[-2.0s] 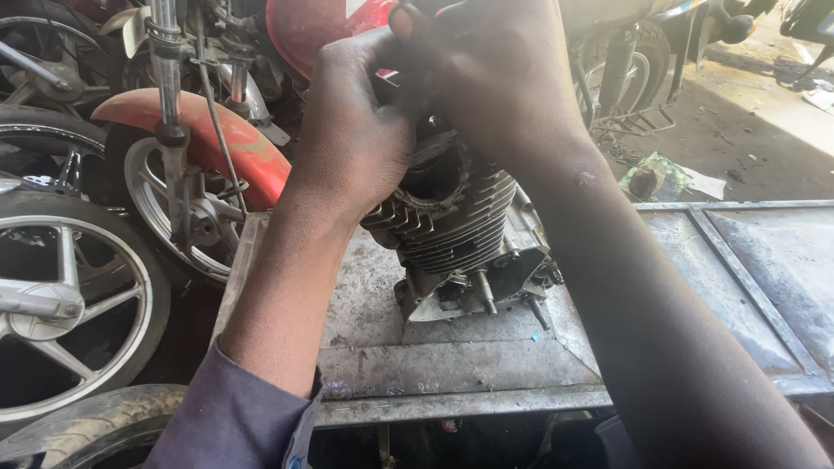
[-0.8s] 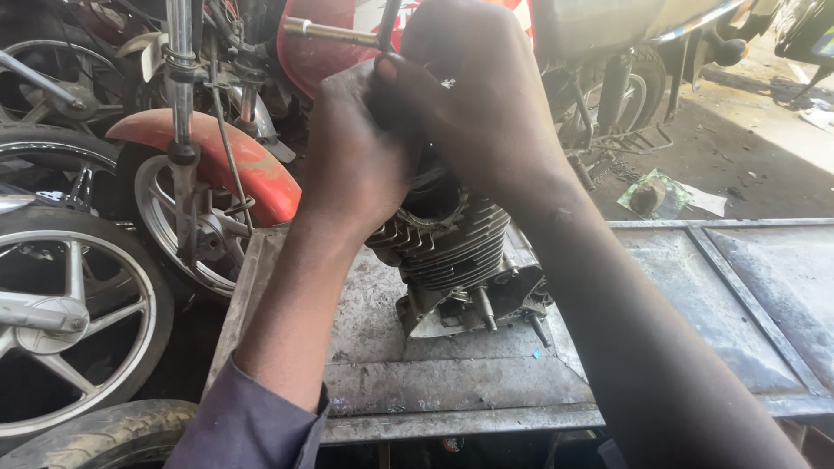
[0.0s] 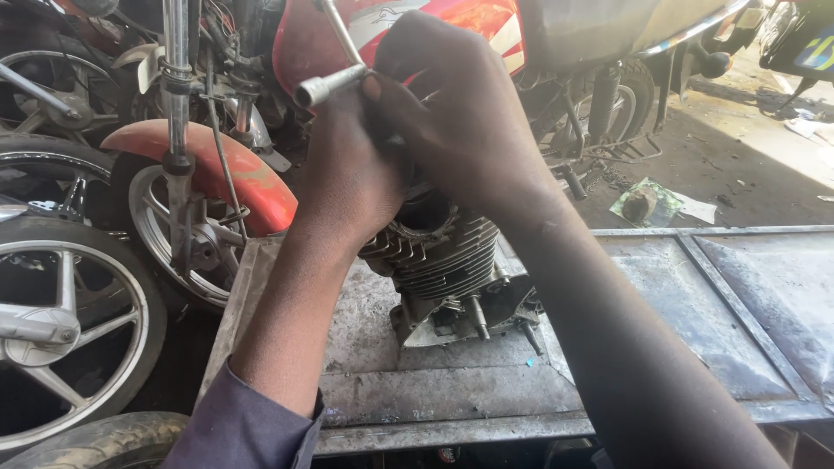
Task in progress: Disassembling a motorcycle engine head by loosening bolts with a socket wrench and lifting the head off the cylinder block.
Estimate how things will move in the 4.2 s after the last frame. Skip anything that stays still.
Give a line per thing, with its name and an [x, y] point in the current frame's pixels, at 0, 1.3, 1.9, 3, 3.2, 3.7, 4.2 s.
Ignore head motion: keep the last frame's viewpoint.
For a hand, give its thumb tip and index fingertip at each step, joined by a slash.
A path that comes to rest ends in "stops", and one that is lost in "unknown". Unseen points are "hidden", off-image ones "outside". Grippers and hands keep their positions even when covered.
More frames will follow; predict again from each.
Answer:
three-way metal socket wrench: [362, 69] [387, 36] [374, 42] [343, 38] [344, 46] [339, 51] [331, 80]
left hand: [402, 119]/[440, 108] [404, 134]/[405, 144] [409, 112]/[428, 46] [350, 155]/[355, 179] [354, 149]/[336, 176] [351, 146]/[348, 164] [360, 139]/[378, 154]
right hand: [376, 87]/[389, 90] outside/[415, 69] [345, 48]/[384, 68] [318, 17]/[390, 68] [320, 19]/[353, 61] [331, 26]/[382, 71] [319, 80]/[334, 88]

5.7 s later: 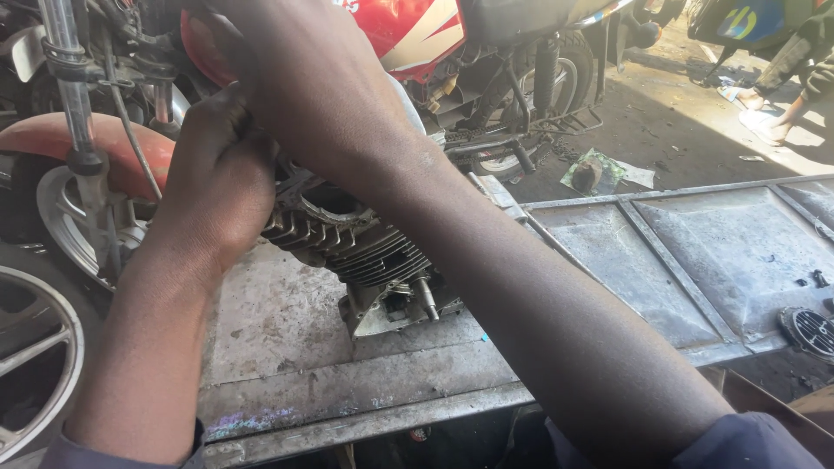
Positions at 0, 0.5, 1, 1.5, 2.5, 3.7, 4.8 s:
three-way metal socket wrench: [228, 29] [219, 42] [221, 56] [237, 37] [201, 45] [216, 50] [209, 42]
left hand: [263, 138]/[267, 146] [263, 152]/[253, 158] [288, 110]/[312, 135] [287, 110]/[326, 108] [282, 109]/[311, 118] [286, 99]/[307, 109] [270, 100]/[275, 140]
right hand: [244, 46]/[245, 40] [234, 64]/[228, 64] [174, 16]/[224, 58] [258, 43]/[270, 87] [240, 37]/[234, 66] [252, 71]/[264, 79] [174, 95]/[198, 70]

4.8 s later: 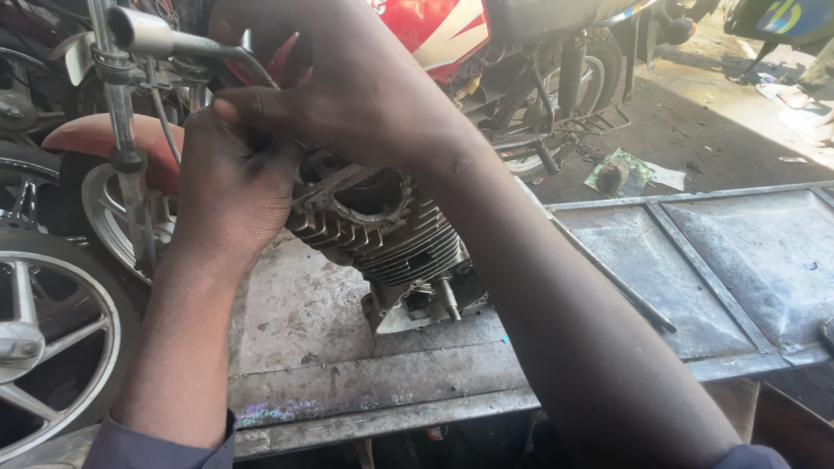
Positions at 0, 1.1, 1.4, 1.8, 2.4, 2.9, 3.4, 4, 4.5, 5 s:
three-way metal socket wrench: [245, 53] [262, 44] [247, 39] [261, 51] [259, 51] [264, 49] [276, 40] [311, 34] [289, 46] [276, 46]
left hand: [300, 107]/[303, 146] [310, 92]/[303, 127] [321, 99]/[307, 121] [301, 111]/[335, 113] [318, 110]/[318, 115] [309, 105]/[324, 110] [334, 100]/[338, 102] [314, 83]/[341, 72] [279, 112]/[311, 111] [284, 101]/[334, 76]
right hand: [212, 104]/[235, 81] [284, 51]/[246, 63] [211, 39]/[265, 80] outside/[279, 64] [240, 8]/[301, 86] outside/[268, 52] [253, 13]/[294, 89] [319, 25]/[308, 38] [261, 39]/[230, 41] [267, 49]/[302, 58]

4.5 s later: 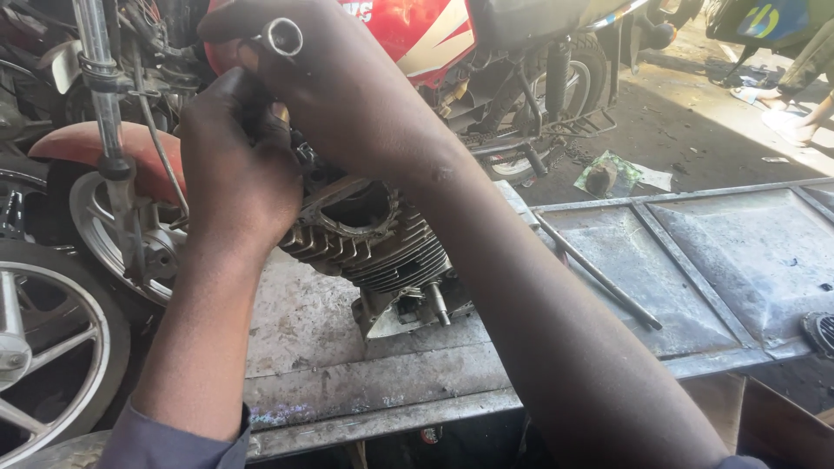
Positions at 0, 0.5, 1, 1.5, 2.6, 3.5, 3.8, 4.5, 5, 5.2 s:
three-way metal socket wrench: [271, 55] [258, 55] [253, 54] [255, 46] [247, 37] [249, 43] [255, 41] [254, 44] [261, 50] [249, 52]
left hand: [264, 119]/[295, 117] [268, 109]/[317, 84] [275, 100]/[263, 123] [293, 88]/[282, 98] [282, 94]/[295, 104] [255, 120]/[300, 68] [282, 84]/[303, 56] [269, 100]/[297, 58] [285, 102]/[296, 92] [288, 96]/[277, 94]
right hand: [242, 49]/[212, 51] [248, 58]/[283, 67] [230, 33]/[296, 70] [230, 38]/[275, 106] [287, 48]/[296, 73] [246, 96]/[279, 92] [245, 60]/[301, 90] [323, 59]/[308, 68] [287, 69]/[312, 70] [280, 65]/[295, 74]

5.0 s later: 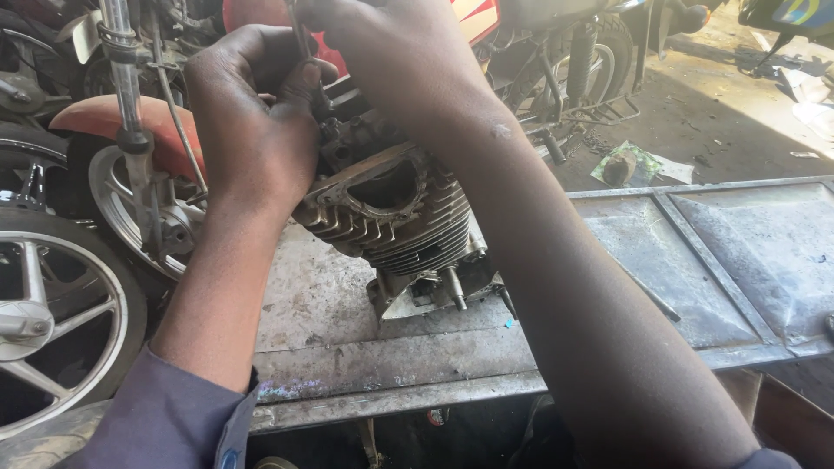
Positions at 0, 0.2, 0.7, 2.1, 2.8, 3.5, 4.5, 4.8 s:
three-way metal socket wrench: [293, 10] [281, 12] [292, 15] [302, 6] [346, 14] [350, 14] [344, 17] [346, 19]
left hand: [314, 69]/[326, 58] [317, 63]/[307, 60] [299, 71]/[337, 78] [324, 60]/[311, 74] [394, 47]/[399, 51] [347, 56]/[350, 80] [350, 49]/[324, 71] [369, 54]/[368, 52]
right hand: [321, 30]/[347, 31] [314, 25]/[329, 35] [402, 58]/[384, 58] [319, 39]/[359, 48] [370, 32]/[351, 26] [357, 15]/[401, 22] [333, 24]/[369, 29] [387, 38]/[399, 27]

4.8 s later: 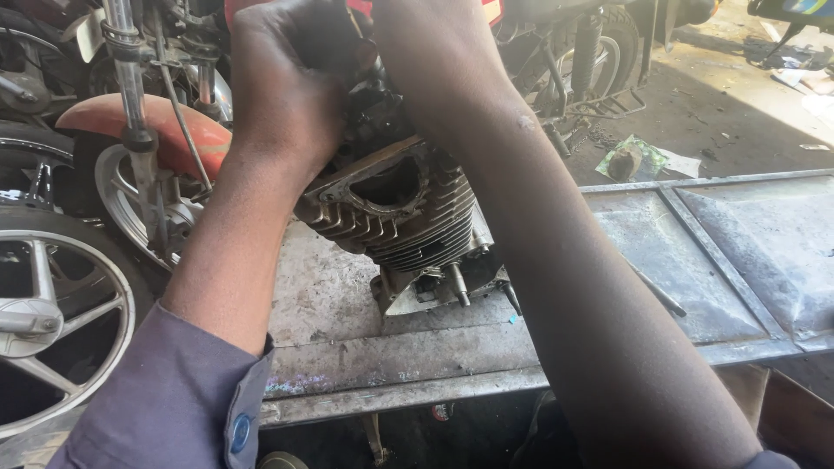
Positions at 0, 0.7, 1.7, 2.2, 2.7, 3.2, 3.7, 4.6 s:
three-way metal socket wrench: [349, 13] [366, 12] outside outside outside outside outside hidden
left hand: [373, 48]/[372, 46] [376, 43]/[379, 50] [372, 43]/[387, 54] [359, 69]/[393, 74] [388, 34]/[377, 70] [360, 49]/[391, 44] [339, 60]/[389, 39] [369, 41]/[398, 39]
right hand: [391, 32]/[402, 21] [384, 15]/[404, 17] outside/[395, 8] outside outside [326, 19]/[386, 25] outside/[362, 7] [390, 23]/[405, 19]

